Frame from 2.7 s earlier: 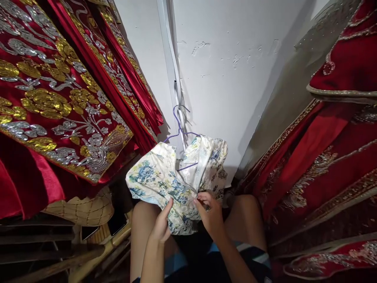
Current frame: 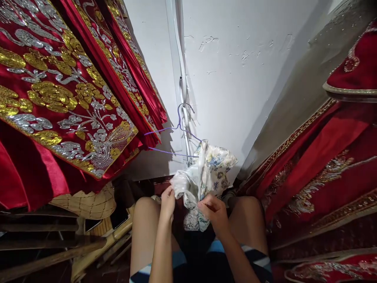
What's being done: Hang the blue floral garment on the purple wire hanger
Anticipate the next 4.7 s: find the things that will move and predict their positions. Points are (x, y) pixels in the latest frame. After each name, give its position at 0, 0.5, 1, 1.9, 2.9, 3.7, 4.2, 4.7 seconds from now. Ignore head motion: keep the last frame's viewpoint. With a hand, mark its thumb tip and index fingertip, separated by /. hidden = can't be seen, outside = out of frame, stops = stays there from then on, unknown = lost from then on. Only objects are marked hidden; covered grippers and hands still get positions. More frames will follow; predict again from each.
blue floral garment: (201, 181) (202, 223) (221, 182) (194, 172) (194, 175) (146, 235) (189, 174) (181, 182)
purple wire hanger: (180, 138) (180, 138) (180, 138) (182, 137) (182, 141) (153, 192) (197, 129) (186, 138)
left hand: (180, 185)/(180, 187) (195, 188)/(198, 187) (201, 204)/(205, 208) (151, 159)/(152, 160) (158, 147)/(162, 147) (185, 148)/(198, 159) unknown
right hand: (197, 203)/(201, 211) (207, 211)/(193, 216) (239, 140)/(243, 141) (210, 140)/(202, 136) (230, 135)/(230, 140) (205, 172)/(202, 177) (243, 143)/(237, 146) (214, 194)/(212, 196)

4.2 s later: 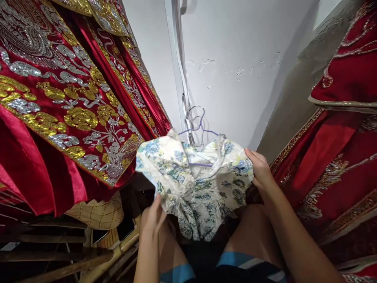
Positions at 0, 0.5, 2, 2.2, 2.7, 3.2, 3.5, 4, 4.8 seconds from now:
blue floral garment: (194, 181) (187, 190) (184, 189) (185, 187) (197, 177) (189, 179) (192, 179) (192, 180) (188, 179)
purple wire hanger: (200, 140) (191, 148) stops
right hand: (244, 150)/(239, 153) (220, 201)/(218, 203) (209, 201)/(207, 205) (208, 198)/(206, 203) (203, 191)/(202, 198) (204, 139)/(203, 144) (196, 163)/(199, 167) (197, 162)/(199, 164) (201, 164)/(202, 165)

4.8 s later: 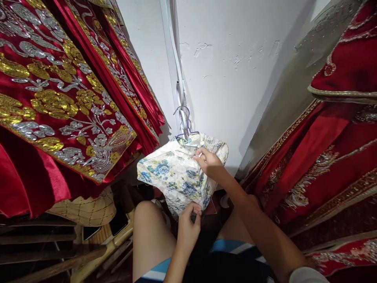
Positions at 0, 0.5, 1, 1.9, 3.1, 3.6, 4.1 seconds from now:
blue floral garment: (183, 173) (190, 171) (189, 173) (195, 170) (204, 203) (176, 195) (189, 188)
purple wire hanger: (187, 136) (187, 136) (187, 136) (187, 136) (187, 136) (187, 136) (199, 141)
left hand: (199, 211)/(201, 212) (193, 156)/(196, 156) (190, 156)/(192, 161) (146, 170)/(148, 174) (182, 212)/(172, 218) (150, 190)/(149, 197) (168, 153)/(169, 146)
right hand: (196, 157)/(196, 158) (197, 158)/(198, 154) (192, 161)/(194, 167) (197, 187)/(202, 195) (222, 180)/(222, 182) (201, 159)/(205, 163) (211, 165)/(211, 161)

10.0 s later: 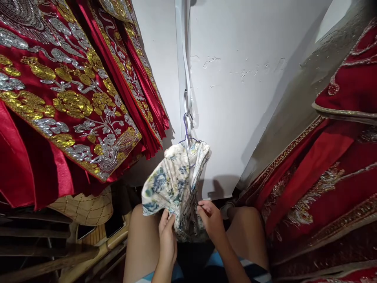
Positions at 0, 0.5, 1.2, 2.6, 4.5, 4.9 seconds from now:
blue floral garment: (180, 189) (175, 187) (176, 191) (186, 182) (210, 221) (199, 215)
left hand: (175, 211)/(172, 208) (176, 216)/(176, 208) (168, 216)/(167, 212) (192, 208)/(191, 215) (216, 216)/(220, 209) (183, 216)/(172, 221)
right hand: (197, 206)/(197, 208) (190, 203)/(189, 204) (197, 205)/(194, 207) (189, 182)/(190, 191) (216, 194)/(203, 210) (205, 195)/(205, 199)

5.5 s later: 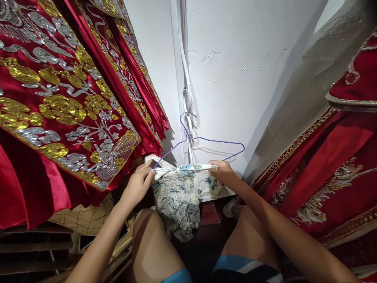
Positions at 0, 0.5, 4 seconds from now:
blue floral garment: (180, 193) (197, 181) (190, 191)
left hand: (156, 171)/(156, 177) (168, 155)/(170, 149) (196, 220)/(193, 206)
right hand: (208, 169)/(207, 172) (232, 159)/(228, 142) (242, 198)/(241, 199)

